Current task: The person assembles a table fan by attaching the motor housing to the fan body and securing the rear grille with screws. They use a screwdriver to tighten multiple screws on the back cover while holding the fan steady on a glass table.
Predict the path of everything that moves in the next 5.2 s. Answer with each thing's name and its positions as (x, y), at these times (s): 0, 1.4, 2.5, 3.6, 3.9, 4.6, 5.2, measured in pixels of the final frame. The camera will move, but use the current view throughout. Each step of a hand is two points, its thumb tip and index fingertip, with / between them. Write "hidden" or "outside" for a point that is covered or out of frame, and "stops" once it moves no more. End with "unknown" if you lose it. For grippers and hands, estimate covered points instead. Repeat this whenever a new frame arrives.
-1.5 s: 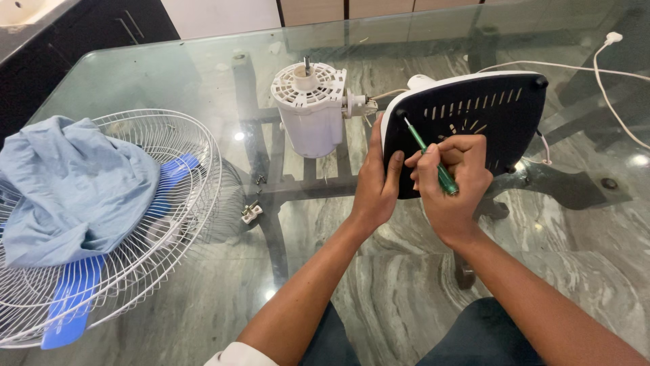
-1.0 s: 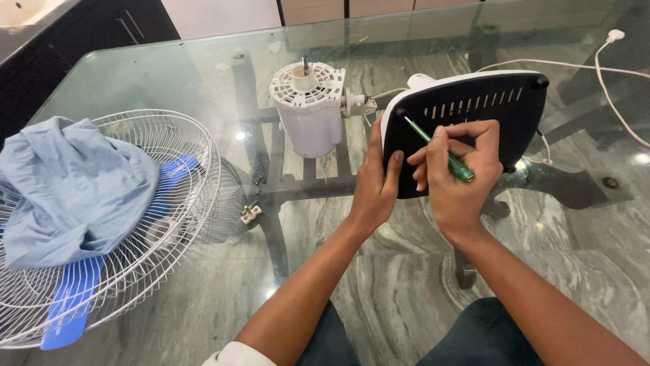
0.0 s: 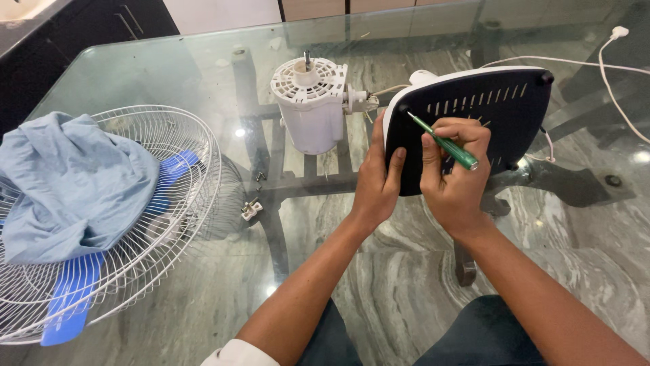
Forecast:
green-handled screwdriver: (445, 143) (427, 146) (427, 149) (424, 143) (422, 140) (426, 151) (427, 152)
left hand: (401, 148)/(379, 109) (410, 137)/(419, 121) (427, 150)/(426, 135) (420, 143)/(418, 134) (422, 141)/(398, 121) (405, 143)/(383, 99) (401, 145)/(379, 101)
right hand: (422, 138)/(443, 132) (413, 162)/(447, 146) (415, 162)/(456, 159) (410, 159)/(442, 156) (415, 153)/(437, 156) (415, 159)/(436, 155) (410, 159)/(432, 150)

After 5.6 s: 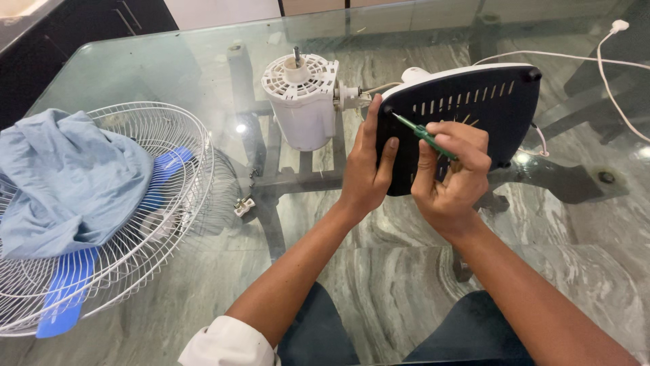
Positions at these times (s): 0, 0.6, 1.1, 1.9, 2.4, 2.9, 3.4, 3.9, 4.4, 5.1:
green-handled screwdriver: (429, 139) (420, 140) (422, 140) (411, 144) (408, 152) (413, 148) (412, 149) (420, 143) (402, 148) (422, 179)
left hand: (394, 138)/(373, 95) (394, 140)/(372, 96) (394, 138)/(372, 94) (394, 138)/(373, 94) (396, 139)/(374, 94) (396, 137)/(374, 94) (395, 139)/(374, 94) (394, 137)/(374, 93) (391, 145)/(373, 93) (391, 136)/(382, 129)
right hand: (420, 141)/(444, 136) (414, 144)/(429, 138) (417, 145)/(428, 137) (411, 156)/(418, 152) (395, 161)/(422, 157) (405, 156)/(432, 152) (403, 158)/(423, 154) (417, 163)/(429, 151) (399, 172)/(390, 155) (407, 186)/(415, 177)

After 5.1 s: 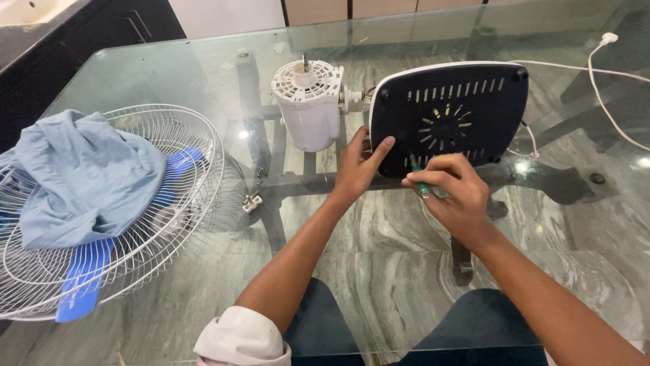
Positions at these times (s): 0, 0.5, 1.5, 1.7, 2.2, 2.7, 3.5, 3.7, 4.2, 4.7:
white fan stand with black bottom plate: (447, 121) (425, 89) (434, 94) (437, 95) (438, 97) (437, 100) (442, 101) stops
green-handled screwdriver: (419, 178) (425, 179) (417, 181) (419, 180) (416, 182) (415, 182) (415, 185) (415, 191) stops
left hand: (391, 139)/(382, 133) (373, 125)/(371, 127) (381, 127)/(376, 130) (384, 126)/(378, 131) (385, 127)/(378, 131) (383, 129)/(377, 133) stops
right hand: (406, 185)/(413, 175) (418, 180)/(429, 173) (411, 183)/(422, 174) (412, 183)/(420, 175) (408, 185)/(415, 177) (406, 186)/(414, 179) (404, 187)/(412, 181) (402, 191)/(410, 185) stops

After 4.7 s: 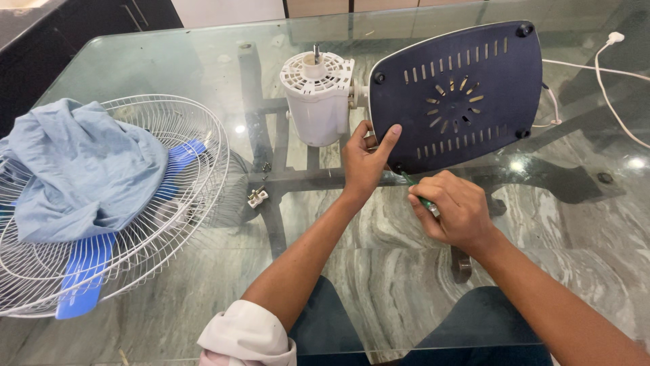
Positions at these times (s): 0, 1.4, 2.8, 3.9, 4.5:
right hand: (408, 194)/(416, 189) (411, 195)/(414, 189) (424, 193)/(419, 194) (410, 203)/(409, 191) (415, 194)/(419, 183)

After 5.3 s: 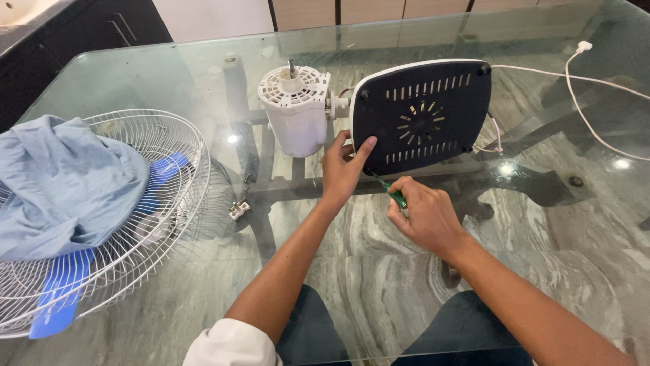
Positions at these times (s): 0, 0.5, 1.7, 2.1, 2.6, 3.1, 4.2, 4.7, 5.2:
green-handled screwdriver: (392, 192) (392, 194) (389, 198) (387, 197) (392, 195) (386, 188) (409, 183) (488, 148) (463, 181)
left hand: (374, 140)/(362, 136) (373, 139)/(361, 135) (373, 140)/(361, 137) (374, 140)/(362, 136) (374, 140)/(360, 138) (374, 140)/(360, 137) (374, 141)/(363, 138) (383, 148)/(365, 119) (377, 155)/(378, 127)
right hand: (390, 200)/(396, 192) (379, 195)/(383, 192) (384, 203)/(387, 198) (376, 194)/(383, 191) (380, 193)/(390, 191) (392, 203)/(391, 199) (398, 180)/(404, 177) (471, 138)/(469, 140) (471, 158)/(458, 165)

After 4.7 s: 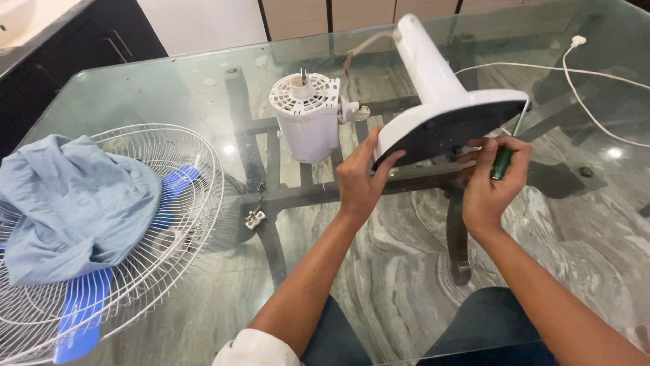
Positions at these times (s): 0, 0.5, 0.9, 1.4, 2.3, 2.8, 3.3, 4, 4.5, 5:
white fan stand with black bottom plate: (449, 117) (430, 121) (425, 110) (426, 108) (457, 145) (454, 140) stops
green-handled screwdriver: (507, 147) (480, 182) (488, 169) (495, 155) (437, 161) (456, 115) (421, 143) (426, 145) (434, 147) (431, 149)
left hand: (399, 153)/(380, 124) (392, 160)/(393, 131) (385, 156)/(379, 125) (387, 149)/(368, 122) (406, 138)/(378, 97) (409, 114)/(407, 84) (397, 110)/(386, 92) (401, 119)/(386, 106) (398, 121)/(387, 107) (394, 123)/(386, 110)
right hand: (490, 138)/(486, 141) (487, 158)/(473, 165) (512, 150)/(496, 173) (510, 152)/(493, 165) (421, 149)/(441, 146) (441, 105)/(441, 100) (412, 138)/(421, 132) (414, 137)/(425, 133) stops

